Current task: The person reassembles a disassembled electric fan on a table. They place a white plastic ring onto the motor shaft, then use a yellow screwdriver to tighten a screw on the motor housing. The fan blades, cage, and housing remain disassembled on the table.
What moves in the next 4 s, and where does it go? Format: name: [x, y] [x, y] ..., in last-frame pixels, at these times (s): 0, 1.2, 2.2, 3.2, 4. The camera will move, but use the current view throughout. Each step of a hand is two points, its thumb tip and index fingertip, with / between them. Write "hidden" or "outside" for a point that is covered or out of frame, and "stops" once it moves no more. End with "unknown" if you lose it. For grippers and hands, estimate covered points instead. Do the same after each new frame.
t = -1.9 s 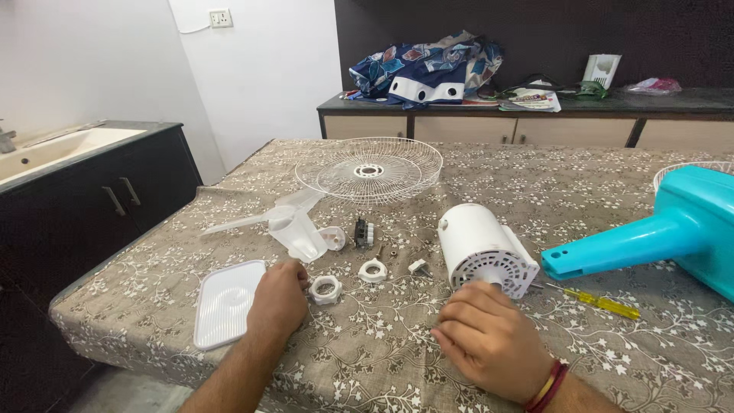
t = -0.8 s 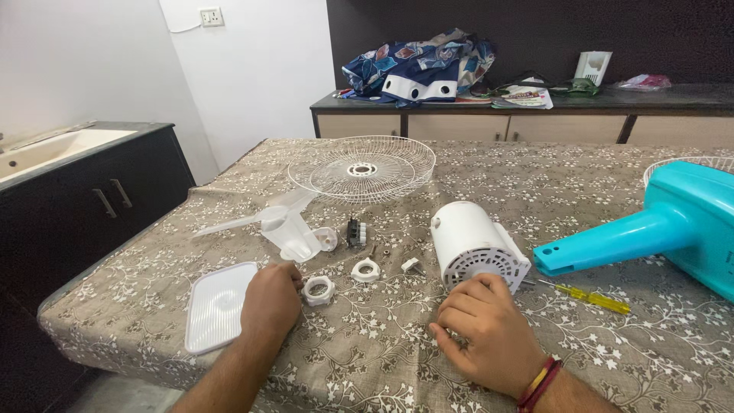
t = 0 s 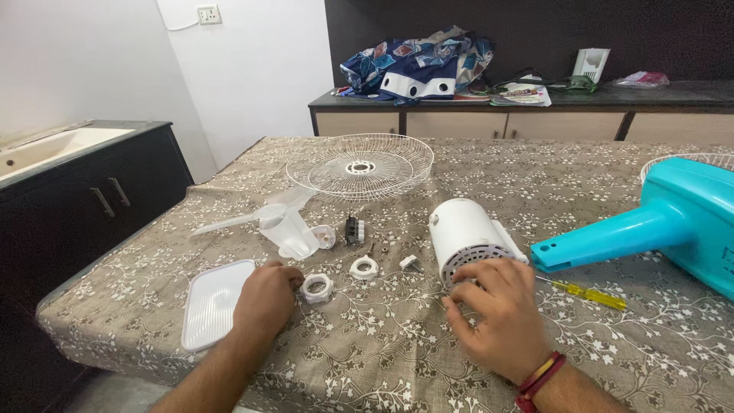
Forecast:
left hand: [292, 286]/[301, 280] [296, 284]/[300, 281] [295, 289]/[297, 287] [296, 296]/[294, 291] [315, 279]/[317, 278]
right hand: [447, 303]/[456, 302] [442, 302]/[443, 288] [394, 334]/[392, 319] stops

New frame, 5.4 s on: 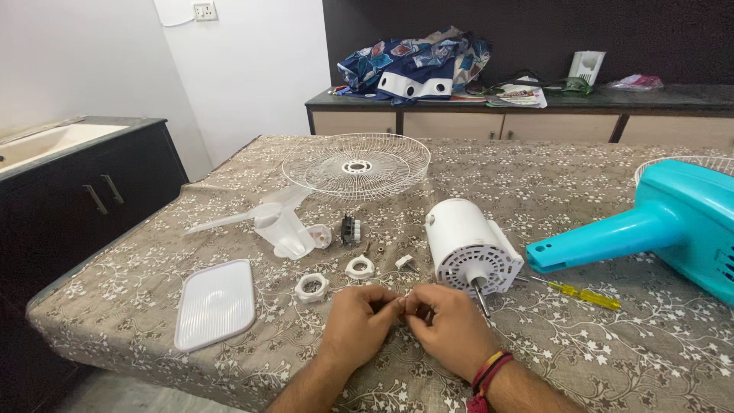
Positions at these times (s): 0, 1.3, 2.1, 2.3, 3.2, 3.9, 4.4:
left hand: [400, 303]/[397, 303] [356, 283]/[346, 279] [358, 264]/[356, 262] [370, 263]/[370, 262] [408, 307]/[407, 304] [461, 312]/[443, 247] [440, 299]/[430, 250]
right hand: [410, 318]/[413, 314] [406, 309]/[405, 304] [407, 313]/[406, 307] [409, 309]/[404, 302] [514, 270]/[507, 263] [506, 286]/[503, 286] [468, 296]/[469, 317]

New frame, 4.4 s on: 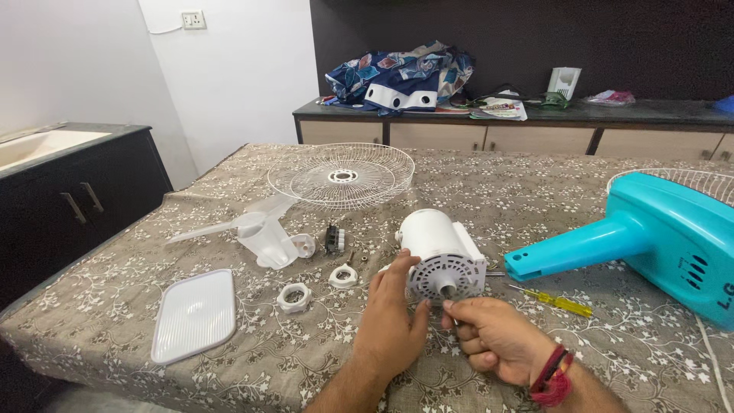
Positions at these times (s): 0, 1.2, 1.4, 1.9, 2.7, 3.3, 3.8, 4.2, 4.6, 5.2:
white fan motor: [440, 256] [419, 258] [419, 257] [421, 257] [420, 259] [421, 258] [420, 258] [415, 259] [415, 260] [424, 257]
left hand: [422, 306]/[412, 256] [409, 286]/[398, 259] [409, 286]/[399, 259] [410, 287]/[400, 259] [411, 286]/[400, 259] [410, 287]/[399, 260] [407, 286]/[398, 258] [400, 288]/[393, 263] [398, 287]/[390, 261] [411, 287]/[400, 305]
right hand: [450, 302]/[450, 324] [424, 311]/[432, 334] [427, 312]/[435, 333] [427, 309]/[438, 332] [421, 315]/[435, 331] [425, 315]/[436, 326] [427, 308]/[444, 320] [427, 303]/[440, 319] [430, 297]/[440, 315] [426, 308]/[429, 334]

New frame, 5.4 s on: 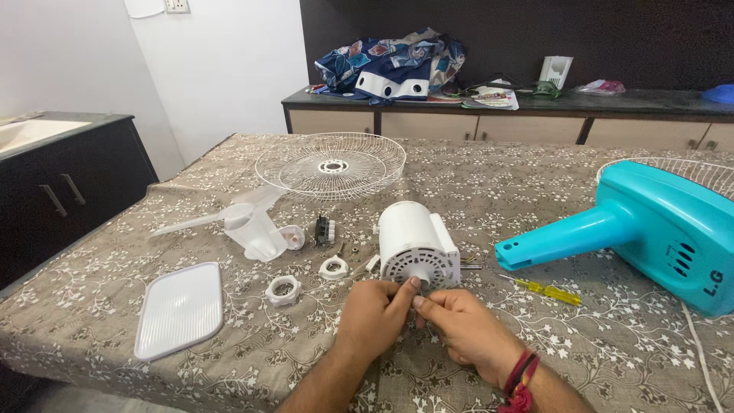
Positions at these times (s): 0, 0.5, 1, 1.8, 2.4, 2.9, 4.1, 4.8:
left hand: [416, 283]/[408, 312] [417, 290]/[413, 304] [427, 307]/[421, 303] [425, 304]/[425, 308] stops
right hand: [420, 299]/[423, 325] [456, 309]/[440, 309] [451, 302]/[451, 294] [451, 304]/[453, 292] [448, 300]/[447, 301] [448, 303]/[446, 299] [430, 267]/[425, 269] [426, 274]/[421, 264]

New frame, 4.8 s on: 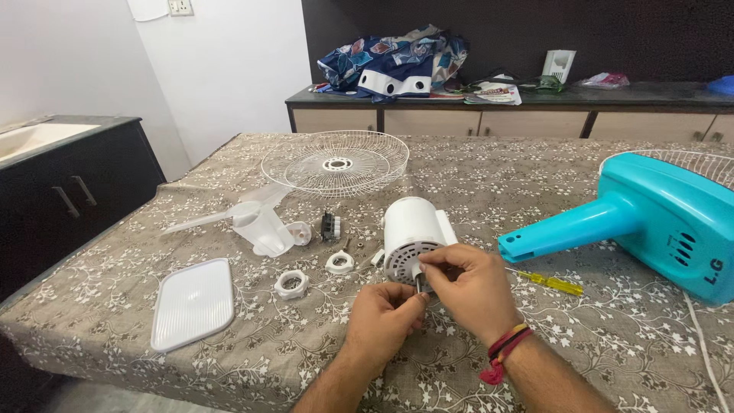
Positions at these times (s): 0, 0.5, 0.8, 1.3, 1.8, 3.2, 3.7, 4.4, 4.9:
right hand: [428, 268]/[423, 259] [426, 264]/[426, 260] [422, 265]/[423, 260] [423, 263]/[426, 261] [421, 262]/[437, 252] [420, 264]/[424, 256] [426, 259]/[441, 233] [426, 264]/[427, 257] [422, 262]/[433, 242]

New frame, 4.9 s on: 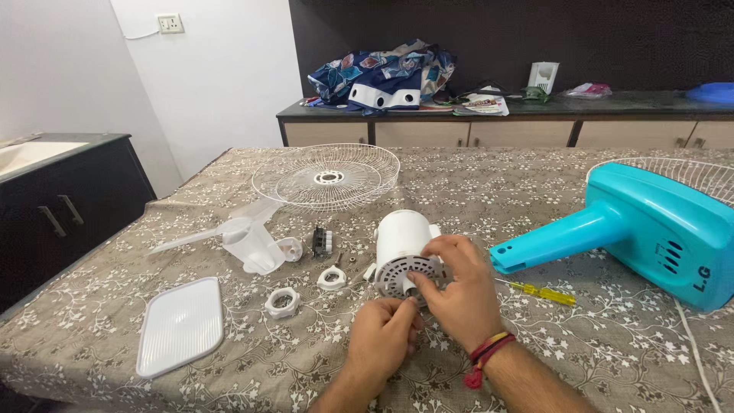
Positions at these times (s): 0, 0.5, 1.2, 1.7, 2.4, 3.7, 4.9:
left hand: [413, 302]/[420, 328] [411, 299]/[418, 328] [415, 305]/[420, 332] [417, 303]/[422, 329] [415, 308]/[421, 329] [416, 300]/[417, 323] [400, 271]/[413, 244]
right hand: [414, 275]/[425, 255] [413, 279]/[417, 248] [414, 280]/[416, 252] [415, 284]/[421, 277] [412, 280]/[419, 268] [431, 286]/[445, 271] [408, 298]/[411, 319]

